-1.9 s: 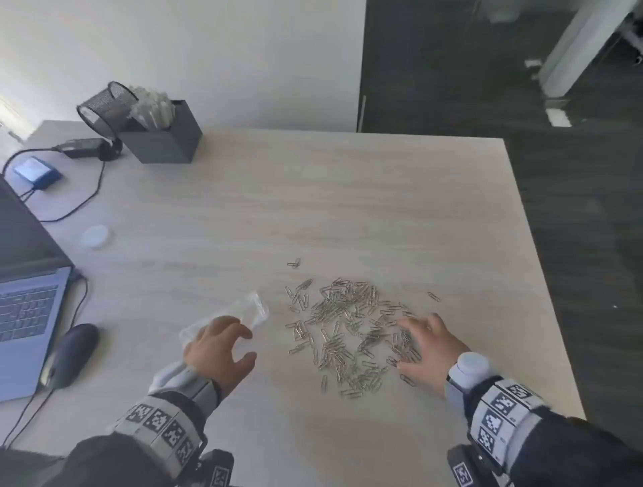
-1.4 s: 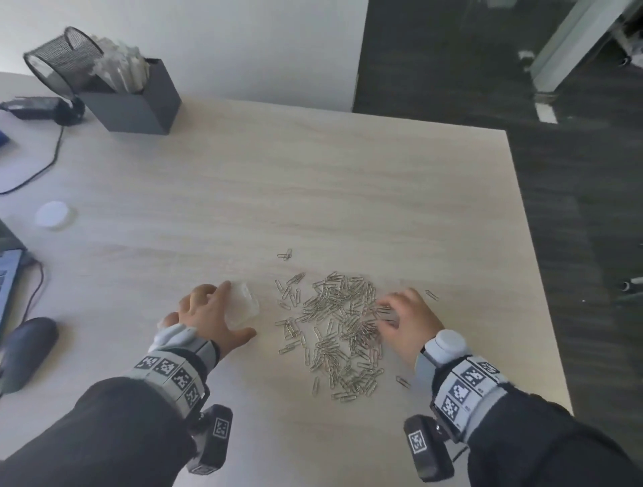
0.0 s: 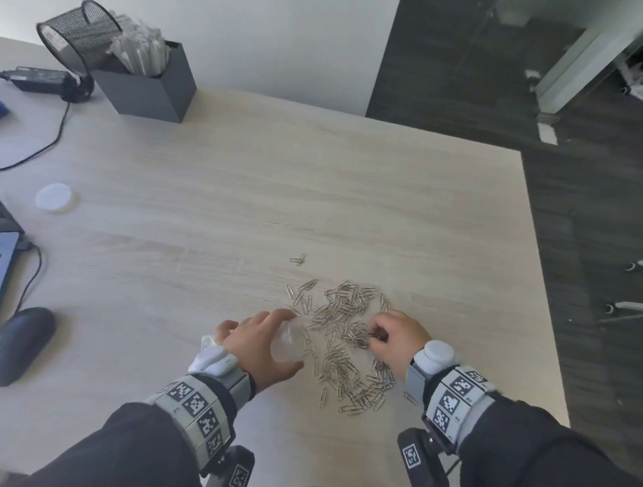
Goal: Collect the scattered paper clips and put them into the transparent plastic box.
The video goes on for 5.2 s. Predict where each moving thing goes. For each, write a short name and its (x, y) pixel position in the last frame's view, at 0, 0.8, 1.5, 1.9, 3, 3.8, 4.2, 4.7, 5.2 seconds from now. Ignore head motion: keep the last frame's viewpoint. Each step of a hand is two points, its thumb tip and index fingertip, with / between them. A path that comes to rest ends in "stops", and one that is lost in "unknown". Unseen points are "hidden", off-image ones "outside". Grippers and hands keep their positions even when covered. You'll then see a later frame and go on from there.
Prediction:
transparent plastic box: (281, 340) (293, 345) (261, 347) (274, 344) (290, 358) (224, 348) (218, 341) (225, 344) (235, 351)
pile of metal paper clips: (346, 342) (342, 344) (339, 344) (342, 344) (332, 344) (319, 346) (323, 349) (315, 353) (321, 355)
left hand: (306, 359)/(294, 313) (320, 361)/(303, 320) (271, 363)/(275, 325) (282, 360)/(283, 323) (310, 365)/(305, 335) (243, 360)/(242, 325) (238, 352)/(238, 319) (245, 352)/(240, 320) (258, 360)/(251, 325)
right hand: (373, 339)/(369, 337) (305, 336)/(304, 332) (333, 341)/(344, 285) (361, 329)/(356, 322) (299, 354)/(292, 353) (301, 270)/(297, 249) (319, 305)/(306, 304) (288, 315)/(287, 309) (287, 354)/(283, 328)

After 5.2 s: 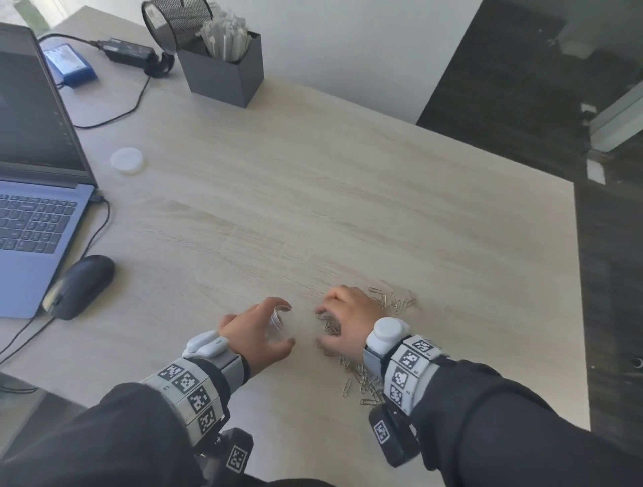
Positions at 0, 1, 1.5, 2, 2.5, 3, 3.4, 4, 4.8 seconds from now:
transparent plastic box: (275, 324) (307, 347) (315, 347) (317, 343) (325, 347) (337, 349) (345, 351) stops
pile of metal paper clips: (356, 343) (378, 363) (379, 367) (385, 361) (384, 361) (387, 364) (393, 367) (396, 374) (387, 363)
left hand: (294, 338)/(289, 306) (324, 360)/(319, 325) (333, 361)/(328, 325) (335, 359)/(330, 324) (337, 366)/(336, 329) (348, 365)/(345, 327) (356, 364)/(353, 330) (360, 365)/(354, 336) (354, 361)/(353, 334)
right hand: (321, 338)/(318, 314) (384, 351)/(378, 318) (371, 325)/(373, 290) (401, 337)/(405, 302) (392, 373)/(404, 318) (410, 356)/(404, 351) (397, 354)/(400, 351) (384, 346)/(380, 338) (408, 376)/(411, 368)

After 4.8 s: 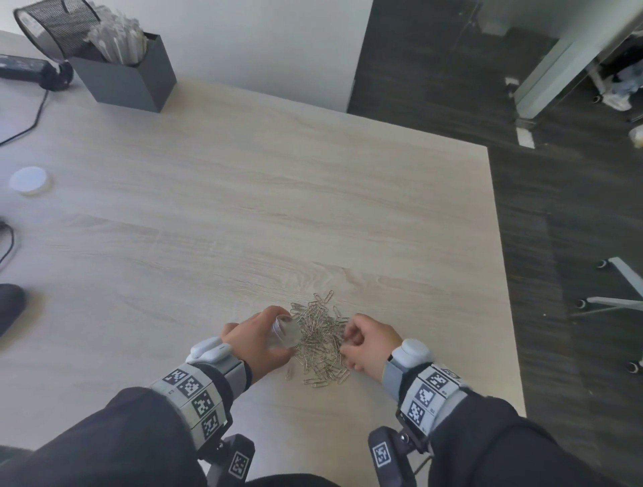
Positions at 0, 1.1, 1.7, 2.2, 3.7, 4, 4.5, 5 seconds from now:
transparent plastic box: (283, 332) (279, 337) (285, 335) (282, 337) (280, 338) (284, 340) (272, 342) (264, 344)
pile of metal paper clips: (320, 339) (317, 337) (316, 338) (313, 345) (321, 339) (313, 341) (316, 340) (306, 338)
left hand: (292, 345)/(288, 318) (289, 348)/(284, 320) (295, 347)/(290, 318) (296, 348)/(291, 321) (290, 351)/(288, 322) (295, 354)/(291, 322) (285, 356)/(281, 327) (276, 356)/(276, 328)
right hand: (347, 348)/(347, 340) (349, 339)/(345, 334) (327, 331)/(325, 329) (302, 330)/(292, 321) (344, 338)/(342, 333) (311, 336)/(309, 330) (327, 315)/(326, 302) (315, 344)/(310, 313)

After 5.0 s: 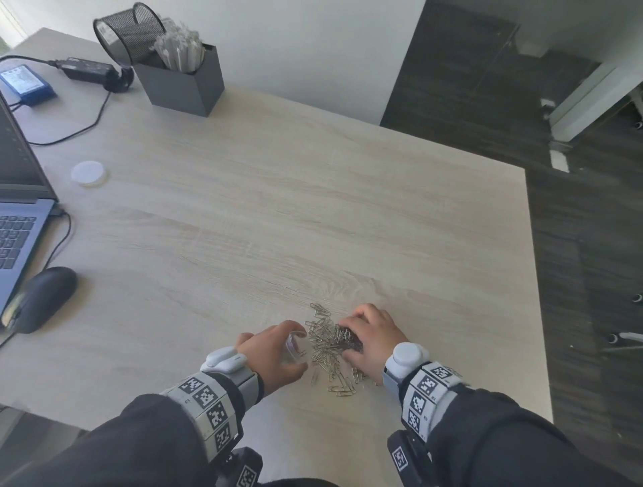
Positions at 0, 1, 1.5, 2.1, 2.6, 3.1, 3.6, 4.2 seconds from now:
transparent plastic box: (293, 347) (313, 348) (311, 349) (313, 352) (316, 354) (315, 363) (296, 359) (297, 353)
pile of metal paper clips: (334, 345) (334, 352) (353, 352) (348, 351) (349, 352) (334, 353) (338, 348) (336, 345)
left hand: (305, 360)/(305, 333) (326, 361)/(323, 331) (322, 363)/(320, 329) (323, 365)/(321, 333) (323, 370)/(322, 336) (326, 380)/(325, 343) (307, 375)/(307, 343) (307, 367)/(307, 337)
right hand: (342, 353)/(338, 321) (324, 346)/(324, 342) (392, 341)/(391, 332) (375, 363)/(370, 355) (366, 353)/(364, 351) (327, 358)/(324, 355) (342, 388)/(355, 324) (364, 348)/(363, 347)

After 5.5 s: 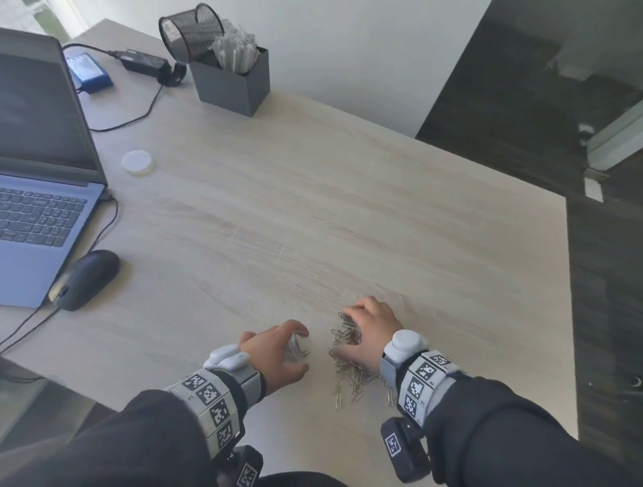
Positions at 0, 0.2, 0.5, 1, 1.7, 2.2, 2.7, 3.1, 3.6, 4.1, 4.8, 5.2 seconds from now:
transparent plastic box: (295, 348) (295, 347) (304, 349) (341, 355) (337, 356) (334, 356) (335, 355) (332, 357) (299, 350) (290, 352) (313, 357) (323, 359)
pile of metal paper clips: (350, 351) (347, 353) (357, 363) (376, 374) (382, 368) (373, 366) (378, 368) (357, 382) (357, 368) (347, 377) (387, 352) (389, 368)
left hand: (306, 364)/(304, 332) (304, 362)/(304, 332) (313, 363)/(313, 334) (353, 371)/(350, 341) (349, 373)/(348, 342) (346, 372)/(344, 341) (342, 371)/(343, 341) (343, 373)/(340, 350) (308, 364)/(308, 334) (297, 366)/(298, 336) (322, 371)/(324, 342) (331, 373)/(333, 343)
right hand: (333, 348)/(342, 311) (342, 353)/(338, 329) (365, 350)/(362, 347) (372, 353)/(375, 349) (398, 391)/(414, 339) (387, 366)/(387, 352) (395, 358)/(395, 358) (343, 359)/(337, 355) (362, 342)/(358, 333) (345, 359)/(335, 359) (369, 402)/(363, 398) (380, 388)/(397, 336)

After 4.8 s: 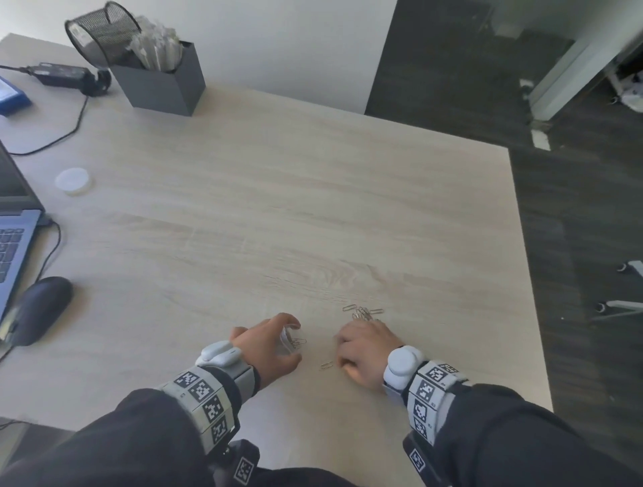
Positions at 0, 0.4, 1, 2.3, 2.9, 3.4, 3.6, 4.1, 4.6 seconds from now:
transparent plastic box: (288, 340) (299, 341) (311, 340) (290, 342) (294, 343) (304, 340) (309, 342) (291, 341) (288, 343)
pile of metal paper clips: (360, 321) (364, 336) (359, 342) (352, 337) (351, 347) (358, 353) (335, 349) (350, 355) (343, 352)
left hand: (299, 352)/(298, 324) (308, 352)/(307, 324) (322, 353)/(319, 326) (301, 356)/(302, 327) (304, 355)/(304, 327) (313, 354)/(313, 325) (318, 357)/(317, 326) (302, 355)/(300, 326) (299, 356)/(297, 328)
right hand: (350, 372)/(344, 369) (358, 356)/(368, 305) (376, 341)/(373, 337) (349, 352)/(357, 299) (358, 341)/(355, 334) (359, 336)/(359, 333) (329, 339)/(327, 335) (350, 329)/(346, 319) (325, 359)/(328, 352)

